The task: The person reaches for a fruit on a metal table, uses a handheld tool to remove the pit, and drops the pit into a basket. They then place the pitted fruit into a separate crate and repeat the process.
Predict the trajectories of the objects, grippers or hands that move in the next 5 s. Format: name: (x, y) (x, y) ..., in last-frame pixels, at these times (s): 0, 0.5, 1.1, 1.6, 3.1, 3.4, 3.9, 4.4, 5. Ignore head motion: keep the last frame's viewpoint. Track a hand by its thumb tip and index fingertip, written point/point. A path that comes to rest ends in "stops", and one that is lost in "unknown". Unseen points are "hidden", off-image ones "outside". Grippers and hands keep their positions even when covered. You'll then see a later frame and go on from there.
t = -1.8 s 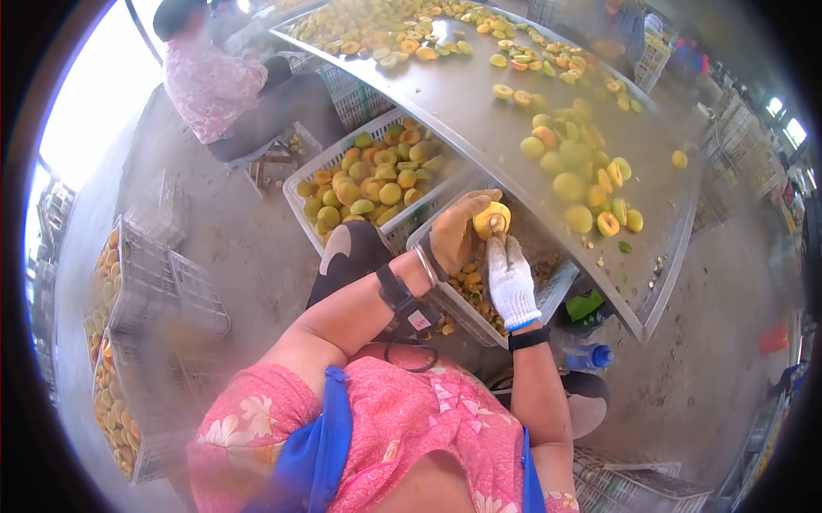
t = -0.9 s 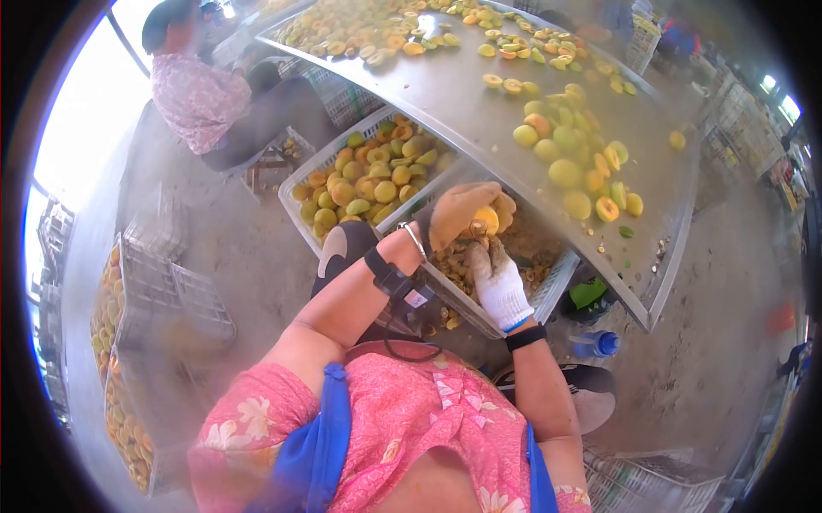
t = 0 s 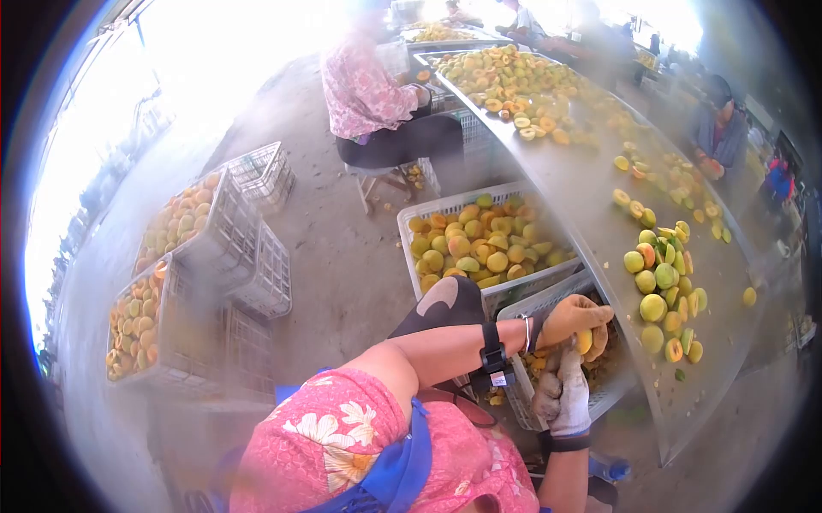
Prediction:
metal pitting tool: (566, 349) (558, 336) (552, 346) hidden (601, 332) (598, 336) (602, 341) (596, 342) (576, 341)
yellow peach half: (583, 340) (567, 325) hidden hidden hidden hidden hidden hidden hidden
yellow-green peach half: (633, 262) (633, 262) (633, 262) (641, 259) (610, 323) (612, 328) (608, 322) (602, 325) (590, 333)
left hand: (610, 309)/(596, 341) (581, 290)/(579, 312) (452, 205)/(451, 200) (636, 271)/(641, 246) (607, 304)/(618, 310) (608, 310)/(620, 315) (601, 306)/(616, 304) (599, 301)/(608, 309) (608, 304)/(591, 337)
right hand: (573, 351)/(554, 362) (569, 347)/(545, 357) (547, 352)/(540, 364) (539, 377)/(546, 382) (596, 341)/(594, 336) (593, 343)/(587, 338) (595, 347)/(592, 343) (588, 348)/(588, 347) (571, 350)/(572, 349)

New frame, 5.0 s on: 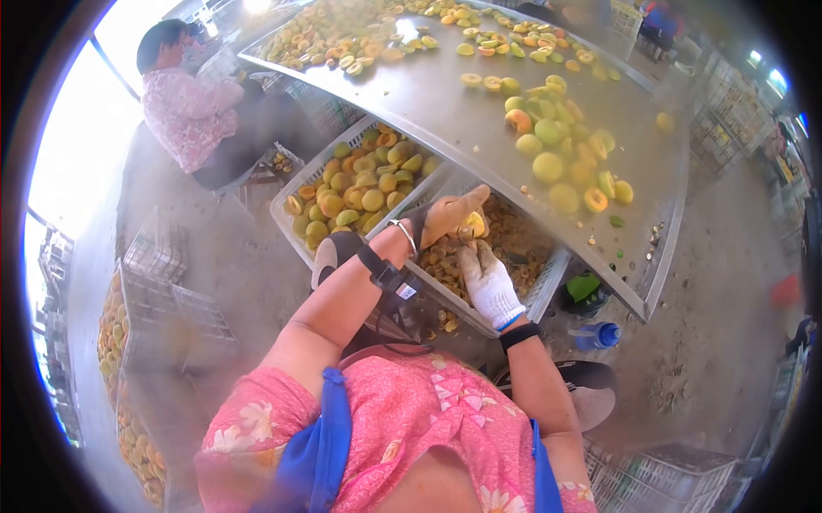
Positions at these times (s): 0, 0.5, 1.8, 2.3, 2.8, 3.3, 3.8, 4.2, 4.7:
metal pitting tool: (467, 239) (470, 233) (471, 247) (482, 239) (496, 232) (505, 212) (488, 221) (479, 226) (476, 239)
yellow-green peach half: (473, 224) (472, 222) (387, 174) hidden hidden hidden hidden hidden hidden
reddish-orange peach half: (518, 121) (518, 121) (518, 121) (524, 115) (493, 115) (487, 151) (480, 208) (480, 213) (485, 226)
left hand: (480, 187)/(484, 227) (461, 177)/(481, 202) (383, 142)/(397, 148) (526, 122)/(526, 108) (514, 134)/(503, 123) (470, 136)/(488, 134) (492, 212)/(496, 202) (470, 185)/(487, 196) (490, 198)/(498, 217)
right hand: (463, 251)/(471, 248) (476, 241)/(467, 259) (483, 248)/(463, 264) (484, 244)/(466, 260) (498, 235)/(479, 252) (503, 220)/(490, 232) (486, 232)/(486, 228) (473, 238)/(474, 233) (474, 242)/(463, 259)

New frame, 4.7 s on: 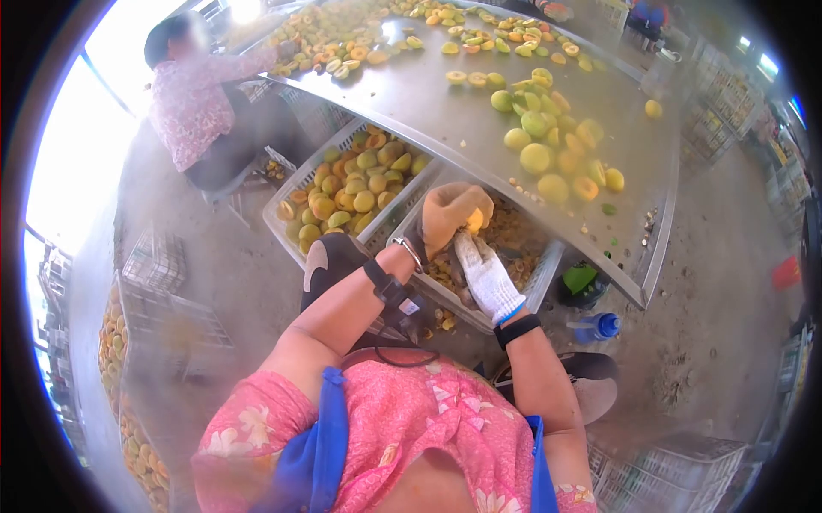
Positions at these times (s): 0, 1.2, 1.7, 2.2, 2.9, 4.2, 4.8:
metal pitting tool: (464, 231) (469, 229) (461, 238) (464, 268) hidden (486, 217) (474, 233)
reddish-orange peach half: (474, 219) (456, 204) (472, 214) (405, 187) hidden hidden hidden
yellow-green peach half: (534, 123) (534, 123) (534, 123) (534, 123) (534, 123) (475, 194) (468, 214)
left hand: (475, 189)/(484, 209) (440, 179)/(465, 185) (459, 186)/(486, 192) (383, 163)/(410, 163) (499, 146)/(498, 115) (487, 210)/(476, 172) (463, 185)/(482, 197)
right hand: (461, 234)/(451, 253) (466, 232)/(462, 233) (466, 240)/(456, 259) (463, 272)/(479, 272) (460, 271)/(473, 272) (481, 228)/(485, 224) (466, 242)/(479, 239)

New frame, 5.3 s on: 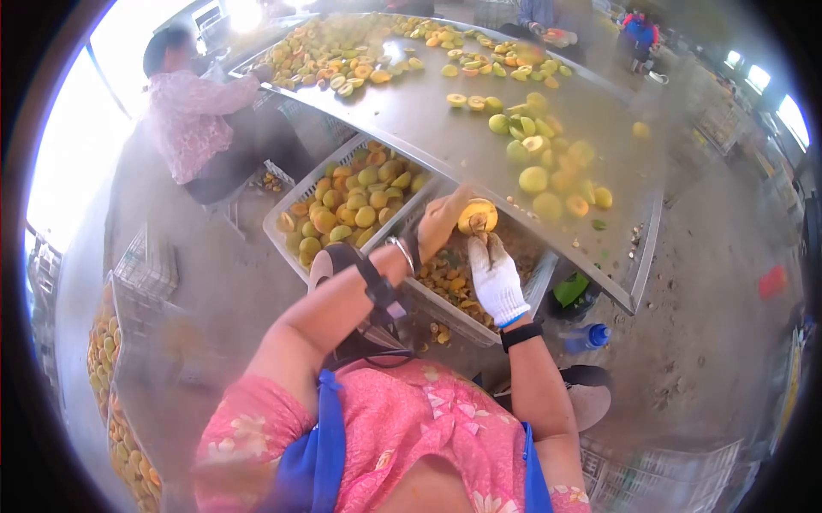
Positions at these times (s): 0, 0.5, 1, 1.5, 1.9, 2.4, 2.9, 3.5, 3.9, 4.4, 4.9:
metal pitting tool: (479, 228) (471, 242) (462, 257) (452, 254) (437, 254) (446, 254) (469, 264) (469, 276) (492, 274) (520, 236) (507, 232)
yellow-green peach half: (478, 215) (482, 230) (472, 245) (459, 239) (433, 234) (451, 236) (443, 231) (318, 238) stops
large yellow peach half: (534, 180) (534, 180) (534, 180) (534, 180) (534, 180) (534, 180) (534, 180) (534, 180) (536, 185) (507, 187) (499, 224)
left hand: (467, 189)/(484, 208) (481, 192)/(494, 228) (482, 207)/(486, 251) (449, 201)/(467, 226) (408, 205)/(435, 213) (430, 205)/(452, 217) (420, 204)/(435, 211) (461, 178)/(462, 159) (548, 190)/(532, 164) (508, 188)/(514, 173) (504, 222)/(509, 203)
right hand: (471, 245)/(475, 243) (466, 255)/(456, 261) (473, 259)/(458, 280) (468, 256)/(450, 272) (446, 255)/(436, 274) (443, 266)/(448, 266) (464, 270)/(477, 265) (466, 282)/(477, 279) (488, 281)/(499, 280) (516, 254)/(519, 249) (503, 246)/(504, 243)

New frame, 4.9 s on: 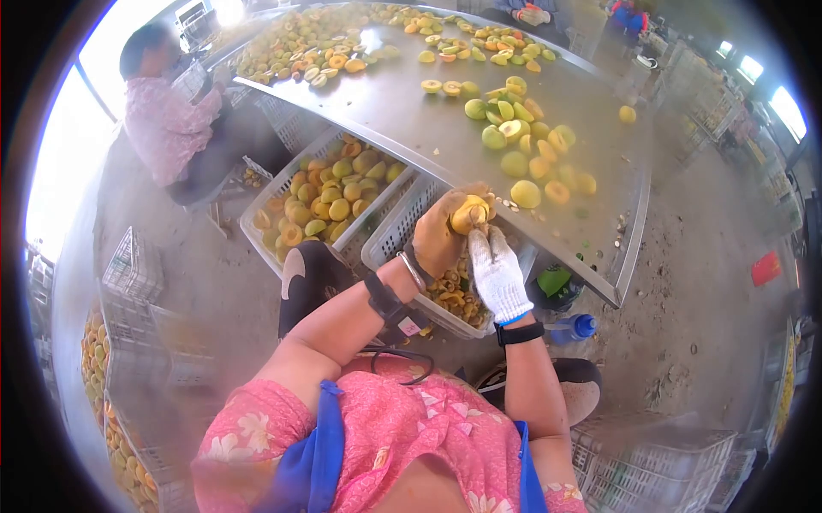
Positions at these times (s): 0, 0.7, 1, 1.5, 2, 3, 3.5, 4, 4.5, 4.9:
metal pitting tool: (479, 223) (460, 234) (447, 244) (430, 245) (431, 250) (513, 215) (477, 223) (469, 241) (461, 236) (442, 256)
large yellow peach half: (470, 214) (463, 218) (455, 230) (440, 231) hidden hidden hidden hidden hidden hidden
yellow peach half: (525, 194) (525, 194) (525, 194) (525, 194) (525, 194) (498, 184) (473, 212) (476, 225) (465, 220) (455, 243)
left hand: (474, 213)/(480, 192) (446, 180)/(474, 208) (457, 184)/(473, 229) (430, 184)/(452, 216) (334, 133)/(340, 128) (493, 183)/(506, 166) (483, 221)/(488, 193) (483, 202)/(483, 220) (452, 190)/(473, 208) (465, 208)/(464, 245)
right hand: (474, 238)/(476, 234) (452, 246)/(450, 243) (446, 255)/(437, 262) (442, 246)/(425, 269) (442, 248)/(423, 266) (504, 229)/(494, 233) (470, 248)/(473, 235) (460, 250)/(464, 247) (456, 247)/(445, 247) (443, 257)/(433, 275)

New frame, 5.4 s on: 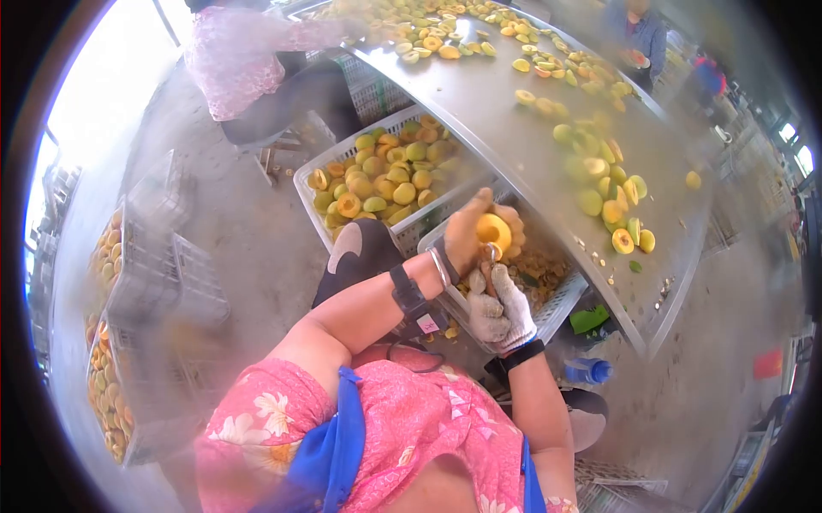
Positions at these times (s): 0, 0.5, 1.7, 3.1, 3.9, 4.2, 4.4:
metal pitting tool: (488, 260) hidden (543, 249) (528, 256) (505, 259) (496, 259) (490, 260)
green-yellow peach half: (578, 168) (578, 168) (537, 212) (536, 248) (525, 251) (513, 247) (497, 248)
left hand: (481, 184)/(502, 212) (536, 147)/(531, 125) (532, 186)/(547, 188) (539, 212)/(549, 236) (529, 215)/(535, 245) (518, 213)/(522, 248) (511, 210)/(514, 243)
right hand: (504, 266)/(483, 283) (483, 309)/(492, 314) (533, 263)/(531, 257) (524, 267)/(511, 264) (509, 270)/(492, 272) (497, 269)/(479, 276) (487, 267)/(474, 271)

